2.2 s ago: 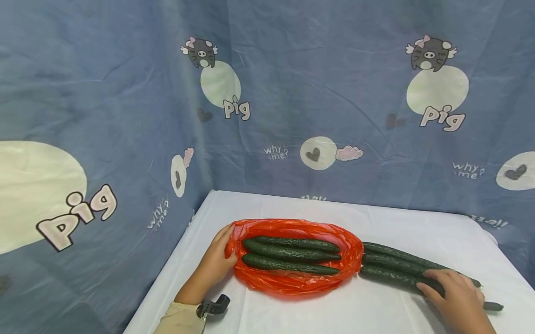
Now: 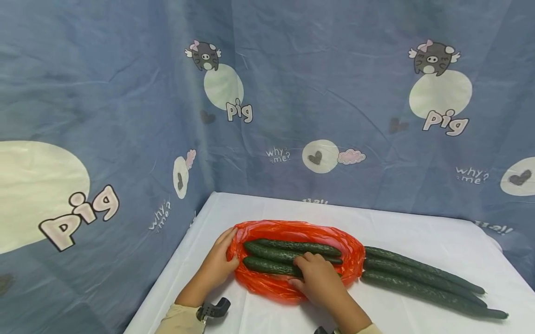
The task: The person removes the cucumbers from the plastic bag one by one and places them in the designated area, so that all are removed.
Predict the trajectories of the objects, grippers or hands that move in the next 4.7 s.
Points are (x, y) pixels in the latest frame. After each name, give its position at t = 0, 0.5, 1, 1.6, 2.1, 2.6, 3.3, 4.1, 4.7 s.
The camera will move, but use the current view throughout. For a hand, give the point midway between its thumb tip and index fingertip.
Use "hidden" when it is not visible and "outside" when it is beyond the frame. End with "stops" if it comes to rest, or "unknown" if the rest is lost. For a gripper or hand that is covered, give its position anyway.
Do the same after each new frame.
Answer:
dark green cucumber: (289, 269) (291, 271) (291, 271) (292, 264) (295, 256) (303, 254) (330, 259) (355, 270) (375, 278)
right hand: (282, 271) (283, 274) (284, 272) (285, 266) (292, 256) (298, 253) (327, 261) (347, 270) (365, 278)

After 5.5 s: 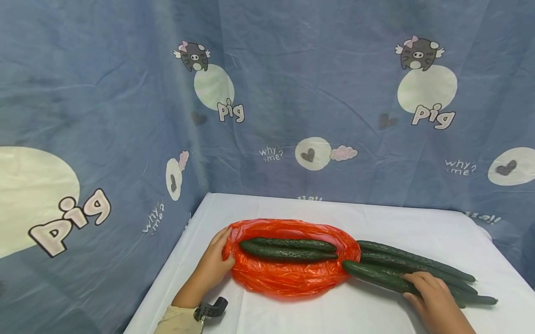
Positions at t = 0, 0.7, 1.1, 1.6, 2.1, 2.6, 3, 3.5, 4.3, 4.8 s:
dark green cucumber: (400, 283) (416, 292) (418, 294) stops
right hand: (392, 286) (409, 294) (410, 296) (407, 298) (392, 285) (351, 271) (325, 263) (305, 256) (282, 250) (277, 256)

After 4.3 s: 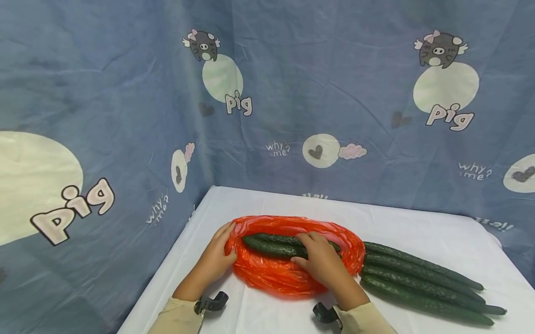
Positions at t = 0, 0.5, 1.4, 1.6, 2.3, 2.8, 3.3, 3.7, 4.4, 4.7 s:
dark green cucumber: (289, 250) (289, 250) (290, 250) (290, 251) (288, 249) (289, 245) (299, 237) (311, 235) (353, 232) (368, 230)
right hand: (285, 248) (280, 253) (281, 251) (281, 251) (280, 250) (281, 245) (291, 237) (304, 235) (342, 231) (358, 230)

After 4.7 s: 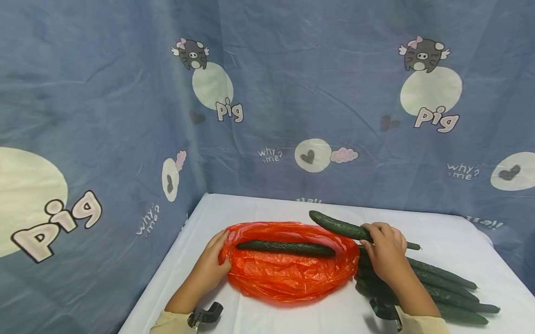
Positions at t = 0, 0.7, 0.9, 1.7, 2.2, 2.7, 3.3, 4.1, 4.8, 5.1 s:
dark green cucumber: (362, 233) (386, 236) (391, 238) (396, 246) stops
right hand: (352, 233) (377, 236) (381, 237) (385, 244) (384, 244) (383, 243) (371, 233) (327, 231) (290, 240) (283, 245)

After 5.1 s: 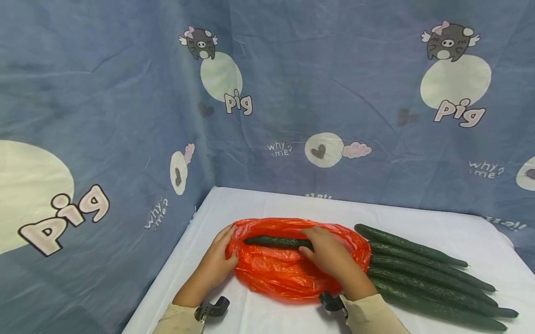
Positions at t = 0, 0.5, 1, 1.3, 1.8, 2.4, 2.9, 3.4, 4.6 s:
slim dark green cucumber: (294, 243) (294, 243) (294, 245) (294, 244) (295, 243) (294, 242) (291, 241) (290, 245) (325, 264)
right hand: (291, 241) (284, 240) (286, 244) (287, 244) (287, 244) (287, 242) (284, 239) (285, 243) (324, 264)

